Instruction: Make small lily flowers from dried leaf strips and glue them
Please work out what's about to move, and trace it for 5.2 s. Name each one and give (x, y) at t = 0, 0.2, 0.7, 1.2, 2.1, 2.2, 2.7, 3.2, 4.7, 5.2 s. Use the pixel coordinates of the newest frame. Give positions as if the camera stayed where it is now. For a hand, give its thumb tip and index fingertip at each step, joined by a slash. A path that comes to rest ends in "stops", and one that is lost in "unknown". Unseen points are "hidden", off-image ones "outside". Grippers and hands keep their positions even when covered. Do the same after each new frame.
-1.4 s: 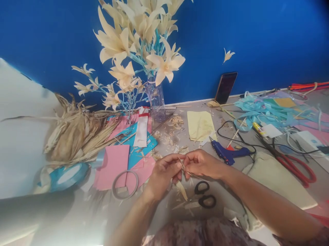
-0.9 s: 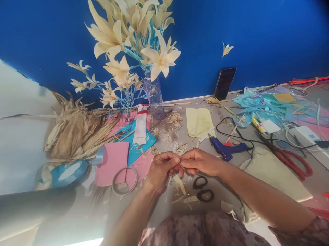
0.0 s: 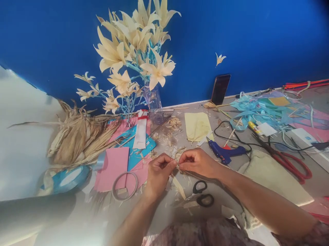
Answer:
short dried leaf strip: (177, 164) (175, 163) (177, 158) (180, 162) (178, 161) (177, 161) (178, 162) (178, 164) (181, 161) (183, 161)
left hand: (176, 161)/(173, 169) (169, 156)/(167, 169) (166, 154)/(171, 158) (180, 164)/(180, 167) (179, 159)/(175, 160) (179, 159)/(173, 160) (177, 161)/(179, 165) (178, 160)/(178, 166) (184, 165)/(180, 162) (180, 162)/(178, 161)
right hand: (178, 167)/(181, 168) (180, 164)/(183, 169) (184, 155)/(182, 159) (180, 160)/(180, 164) (180, 163)/(178, 163) (179, 163)/(178, 164) (178, 163)/(180, 162) (178, 164)/(181, 164) (186, 161)/(187, 167) (187, 153)/(186, 158)

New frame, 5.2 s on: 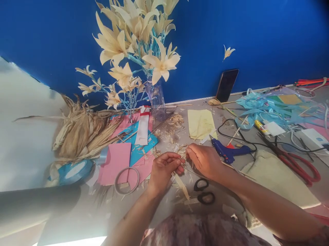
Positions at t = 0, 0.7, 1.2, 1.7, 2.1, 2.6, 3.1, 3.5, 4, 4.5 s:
short dried leaf strip: (185, 159) (199, 139) (211, 196) hidden hidden hidden hidden hidden hidden hidden
long thin pale leaf strip: hidden hidden hidden (195, 146) (190, 143) (184, 151) (183, 153) (180, 155) (186, 150) (185, 147)
left hand: (182, 160)/(180, 159) (168, 152)/(170, 157) (185, 164)/(189, 169) (179, 160)/(178, 162) (185, 165)/(183, 167) (186, 143)/(188, 148) (171, 134)/(181, 140) (176, 141)/(169, 147) (163, 139)/(166, 128) (183, 149)/(182, 150)
right hand: (189, 150)/(188, 156) (205, 136)/(199, 142) (218, 189)/(221, 198) (208, 184)/(199, 167) (188, 140)/(187, 146) (183, 153)/(183, 161) (183, 157)/(186, 160) (182, 160)/(181, 164) (186, 150)/(187, 152) (186, 145)/(187, 148)

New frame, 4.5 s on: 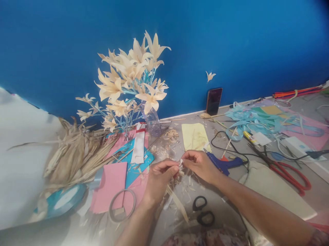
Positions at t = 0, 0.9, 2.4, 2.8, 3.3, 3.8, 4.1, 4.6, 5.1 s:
small black-handled scissors: (200, 212) (200, 212) (203, 212) (232, 233) (209, 187) (205, 182) (205, 182) (209, 185) (208, 186)
long thin pale leaf strip: (181, 164) (179, 163) (170, 161) (170, 162) (175, 164) (179, 162) stops
left hand: (179, 167)/(178, 168) (181, 167)/(172, 156) (173, 162)/(170, 164) (171, 162)/(169, 165) (177, 166)/(174, 171) (180, 167)/(179, 173) (177, 165)/(178, 173) (179, 166)/(179, 173) (179, 168)/(180, 174)
right hand: (181, 162)/(183, 165) (180, 167)/(179, 169) (209, 212)/(206, 210) (240, 243)/(229, 236) (219, 191)/(213, 202) (212, 181)/(210, 196) (213, 182)/(211, 198) (218, 184)/(215, 203) (217, 187)/(212, 206)

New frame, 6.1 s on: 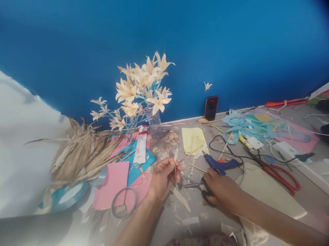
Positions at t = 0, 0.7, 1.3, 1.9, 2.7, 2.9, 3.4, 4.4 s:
long thin pale leaf strip: (176, 158) (180, 159) (179, 157) (174, 155) (184, 163) (188, 161) (186, 163) (183, 167)
left hand: (177, 160)/(178, 167) (181, 162)/(180, 168) (179, 161)/(178, 166) (173, 156)/(174, 162) (185, 163)/(187, 173) (187, 166)/(190, 172) (182, 161)/(184, 165) (182, 165)/(184, 167)
right hand: (210, 196)/(208, 186) (208, 190)/(204, 187) (212, 200)/(208, 197) (185, 154)/(188, 161) (185, 157)/(185, 161) (188, 155)/(190, 160) (190, 152)/(192, 156) (183, 169)/(184, 167)

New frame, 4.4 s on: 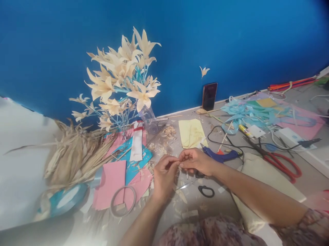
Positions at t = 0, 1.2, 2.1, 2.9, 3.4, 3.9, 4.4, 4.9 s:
left hand: (178, 162)/(180, 164) (180, 163)/(176, 160) (184, 165)/(179, 165) (183, 164)/(180, 164) (184, 164)/(181, 166) (186, 166)/(182, 169) (184, 164)/(181, 163) (182, 164)/(179, 166)
right hand: (179, 166)/(180, 163) (181, 162)/(182, 163) (181, 163)/(183, 161) (184, 164)/(183, 163) (183, 163)/(182, 163) (184, 164)/(184, 162) (183, 162)/(182, 163) (182, 159)/(181, 163)

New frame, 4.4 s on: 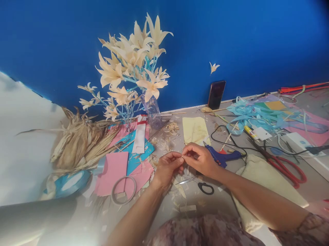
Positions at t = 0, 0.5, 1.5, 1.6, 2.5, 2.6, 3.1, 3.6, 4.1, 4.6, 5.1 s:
left hand: (186, 159)/(183, 158) (184, 159)/(181, 161) (182, 156)/(183, 160) (182, 156)/(183, 159) (182, 156)/(181, 161) (181, 155)/(181, 160) (176, 153)/(182, 157) (181, 155)/(179, 161) (180, 155)/(177, 160) (184, 159)/(182, 160) (184, 159)/(179, 157)
right hand: (185, 157)/(184, 158) (184, 155)/(183, 158) (185, 154)/(184, 158) (184, 154)/(185, 158) (186, 153)/(186, 157) (186, 152)/(185, 155) (185, 153)/(185, 157) (186, 151)/(186, 154) (186, 150)/(186, 153) (184, 152)/(186, 155) (183, 158)/(184, 161)

